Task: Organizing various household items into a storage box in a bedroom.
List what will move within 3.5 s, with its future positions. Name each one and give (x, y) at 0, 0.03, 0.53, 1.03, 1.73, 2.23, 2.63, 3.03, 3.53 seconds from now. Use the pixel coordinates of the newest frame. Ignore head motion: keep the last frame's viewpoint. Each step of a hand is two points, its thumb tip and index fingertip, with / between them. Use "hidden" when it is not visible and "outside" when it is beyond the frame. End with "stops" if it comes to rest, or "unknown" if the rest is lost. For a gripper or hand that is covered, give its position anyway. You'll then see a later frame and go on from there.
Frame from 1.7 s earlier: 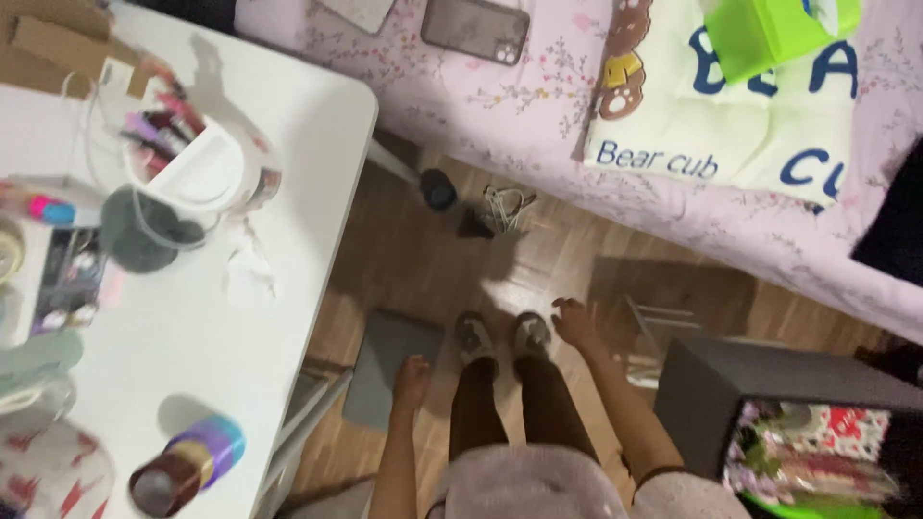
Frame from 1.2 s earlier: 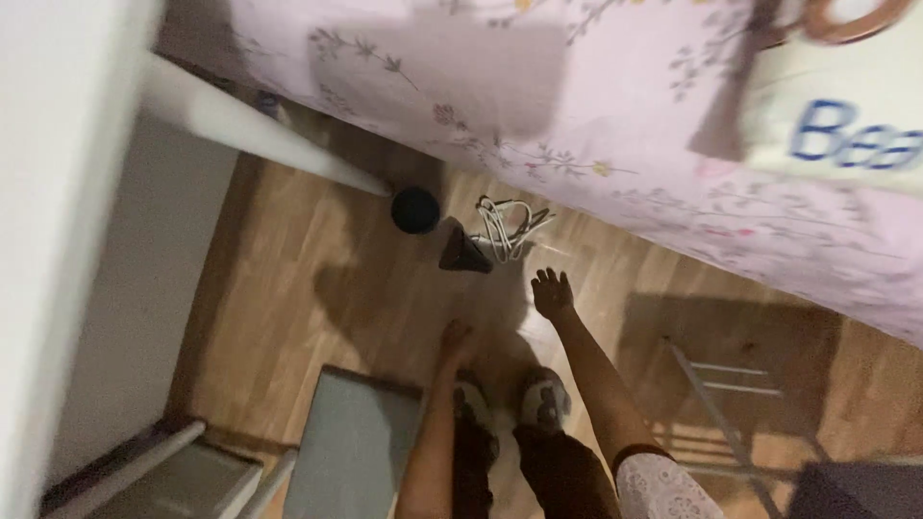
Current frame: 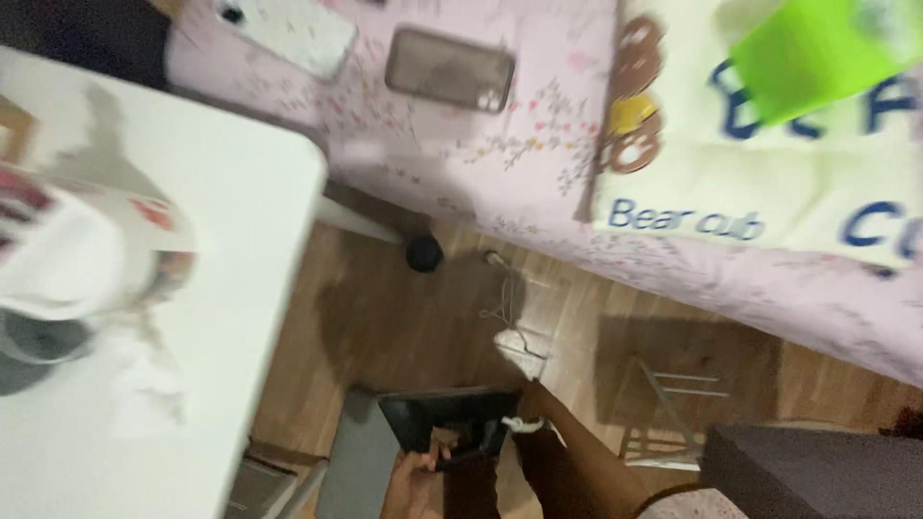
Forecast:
black clothes iron with white cord: (447, 424) (443, 434) outside hidden hidden outside outside outside outside
right hand: (518, 408)/(522, 367) (524, 413)/(530, 376) (694, 376)/(686, 376) unknown

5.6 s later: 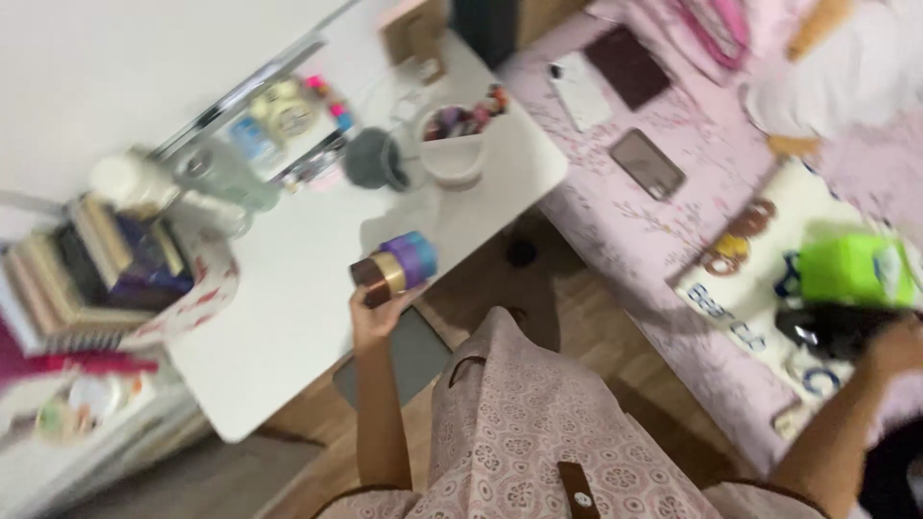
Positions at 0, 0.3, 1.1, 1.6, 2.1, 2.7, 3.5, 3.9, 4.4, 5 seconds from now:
purple and blue ribbon rolls: (410, 258) (656, 309) outside outside outside outside outside outside outside outside
brown ribbon roll: (369, 280) (647, 292) outside outside outside outside outside outside outside outside
gold ribbon roll: (388, 271) (650, 300) outside outside outside outside outside outside outside outside
left hand: (369, 285)/(385, 255) (560, 274)/(583, 263) outside outside outside outside outside outside outside (775, 510)/(772, 499)
right hand: (904, 321)/(899, 324) (720, 357)/(716, 324) outside outside outside outside outside outside outside (718, 514)/outside

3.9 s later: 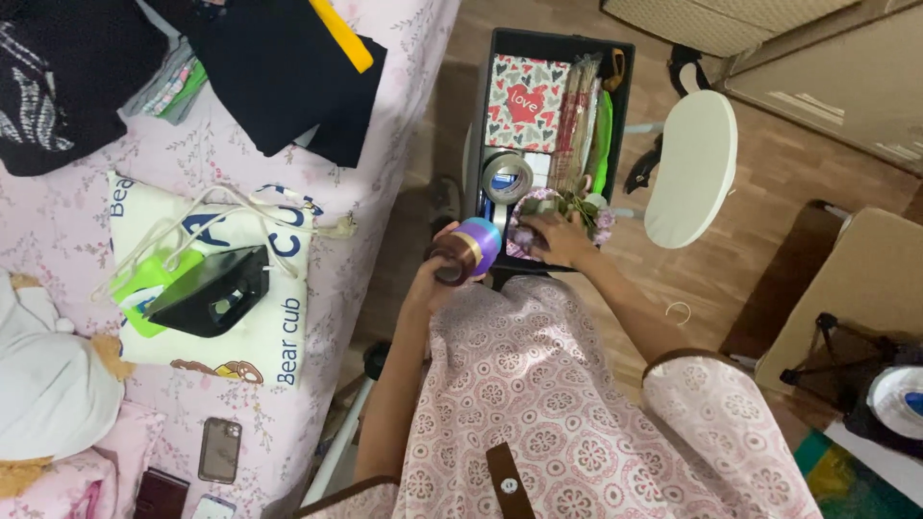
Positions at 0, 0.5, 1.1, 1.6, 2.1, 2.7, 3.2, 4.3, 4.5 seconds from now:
purple and blue ribbon rolls: (477, 242) (502, 245) (492, 237) (488, 241) (491, 241) (498, 260) (506, 280) stops
brown ribbon roll: (451, 261) (473, 261) (429, 263) (433, 267) (463, 266) (483, 267) (473, 279) (506, 227) hidden
gold ribbon roll: (467, 248) (456, 248) (445, 248) (447, 254) (454, 258) (463, 263) (454, 277) hidden hidden
bunch of purple artificial flowers: (573, 216) (576, 260) stops
stack of grey tape rolls: (505, 179) (505, 179) (505, 179) (505, 179) (505, 179) (505, 179) (508, 227) (522, 245) (527, 235)
left hand: (447, 263)/(455, 225) (474, 264)/(477, 227) (428, 265)/(429, 245) (431, 268)/(428, 247) (464, 269)/(456, 242) (484, 271)/(464, 246) (481, 288)/(451, 258) (503, 239)/(500, 207) (489, 239)/(491, 213)
right hand: (531, 260)/(523, 223) (500, 246)/(499, 224) (479, 241)/(513, 224) (482, 259)/(506, 230) (500, 252)/(502, 223) (500, 231)/(493, 215) (524, 226)/(508, 196) (524, 261)/(511, 240) (520, 270)/(515, 231)

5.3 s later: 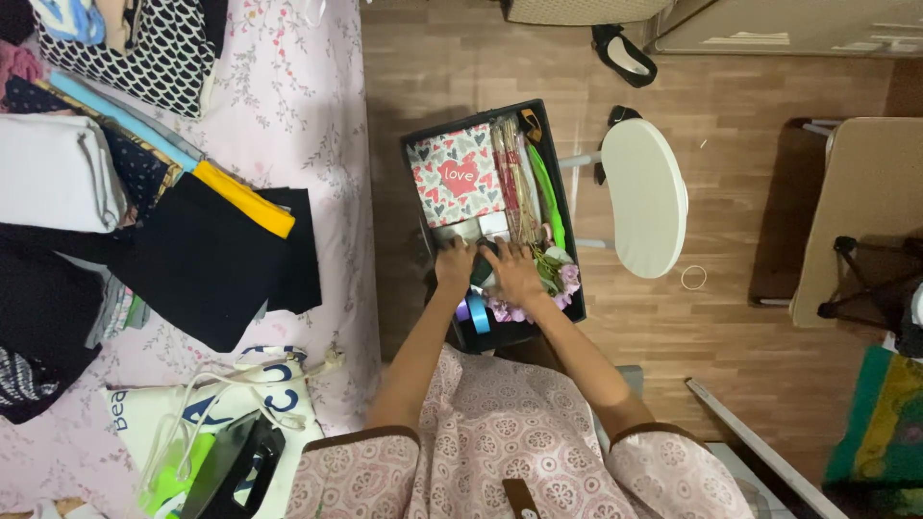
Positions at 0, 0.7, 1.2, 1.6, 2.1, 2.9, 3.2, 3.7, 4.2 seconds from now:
gold ribbon roll: hidden (455, 212) (452, 215) (463, 224) hidden hidden hidden hidden (466, 264)
stack of grey tape rolls: (480, 264) (492, 241) (492, 244) (498, 249) (496, 258) (493, 260) (491, 257) (460, 253) (462, 242)
left hand: (462, 263)/(469, 245) (466, 245)/(469, 203) (476, 249)/(467, 207) (473, 255)/(475, 217) (469, 279)/(464, 236) (466, 294)/(474, 269) (466, 297)/(475, 272) (471, 296)/(477, 270) (479, 294)/(478, 272)
right hand: (487, 292)/(482, 243) (489, 236)/(502, 223) (501, 242)/(495, 211) (516, 250)/(498, 238) (514, 258)/(507, 244) (514, 266)/(508, 244) (510, 274)/(508, 242) (480, 258)/(476, 234) (488, 260)/(474, 227)

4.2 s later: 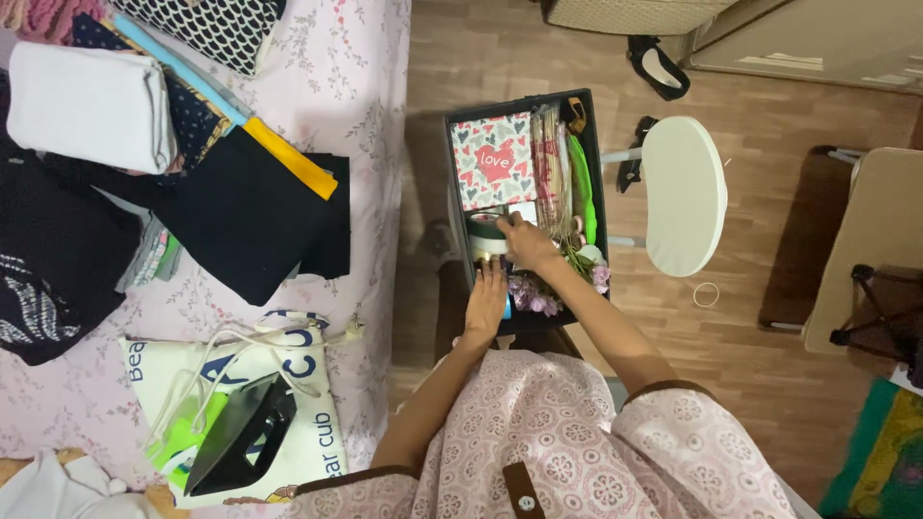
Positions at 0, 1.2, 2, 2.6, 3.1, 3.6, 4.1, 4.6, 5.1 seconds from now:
brown ribbon roll: hidden (507, 254) (478, 230) (473, 238) (483, 255) (513, 261) (510, 266) (501, 261) (494, 259)
gold ribbon roll: (487, 259) (491, 225) (455, 222) (450, 231) (464, 244) (509, 245) (517, 250) (536, 247) (516, 272)
stack of grey tape rolls: (487, 236) (520, 227) (503, 251) (506, 233) (496, 226) (493, 242) stops
left hand: (499, 291)/(499, 268) (498, 253)/(483, 221) (472, 235)/(454, 210) (466, 240)/(447, 218) (477, 261)/(465, 230) (507, 269)/(493, 239) (505, 262)/(502, 244) (485, 264)/(495, 265) (489, 262)/(490, 267)
right hand: (510, 257)/(499, 223) (521, 249)/(528, 207) (516, 277)/(501, 229) (510, 230)/(508, 206) (510, 220)/(512, 200) (514, 272)/(505, 233) (515, 285)/(518, 249) (535, 270)/(542, 256) (515, 295)/(529, 267)

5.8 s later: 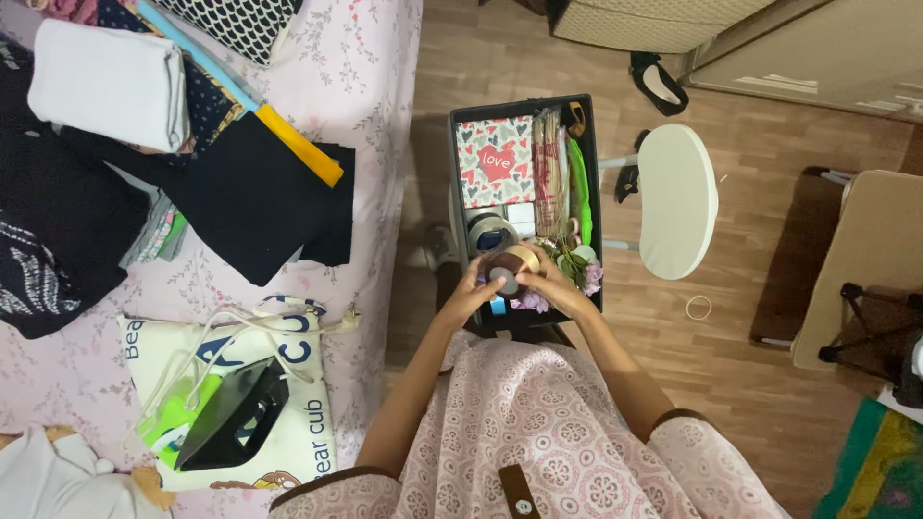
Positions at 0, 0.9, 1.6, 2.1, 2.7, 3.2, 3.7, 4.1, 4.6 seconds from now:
purple and blue ribbon rolls: (496, 304) (496, 304) (505, 298) (494, 294) (491, 291) (490, 288) (499, 268) (502, 257) (510, 266)
brown ribbon roll: (505, 274) (504, 260) (496, 260) (507, 265) (489, 254) (490, 249) hidden hidden hidden
gold ribbon roll: (524, 258) (506, 242) (498, 244) (526, 241) (513, 252) (511, 248) (502, 239) (498, 236) (500, 249)
left hand: (503, 278)/(492, 258) (507, 280)/(482, 268) (510, 284)/(479, 260) (503, 272)/(496, 266) (490, 263)/(486, 253) (499, 259)/(487, 249) (495, 266)/(496, 263) (498, 266)/(494, 263) (493, 279)/(491, 278)
right hand: (515, 282)/(519, 243) (508, 262)/(519, 235) (506, 262)/(503, 234) (512, 265)/(507, 237) (519, 257)/(516, 229) (502, 271)/(513, 227) (503, 261)/(506, 217) (503, 258)/(505, 215) (517, 241)/(517, 214)

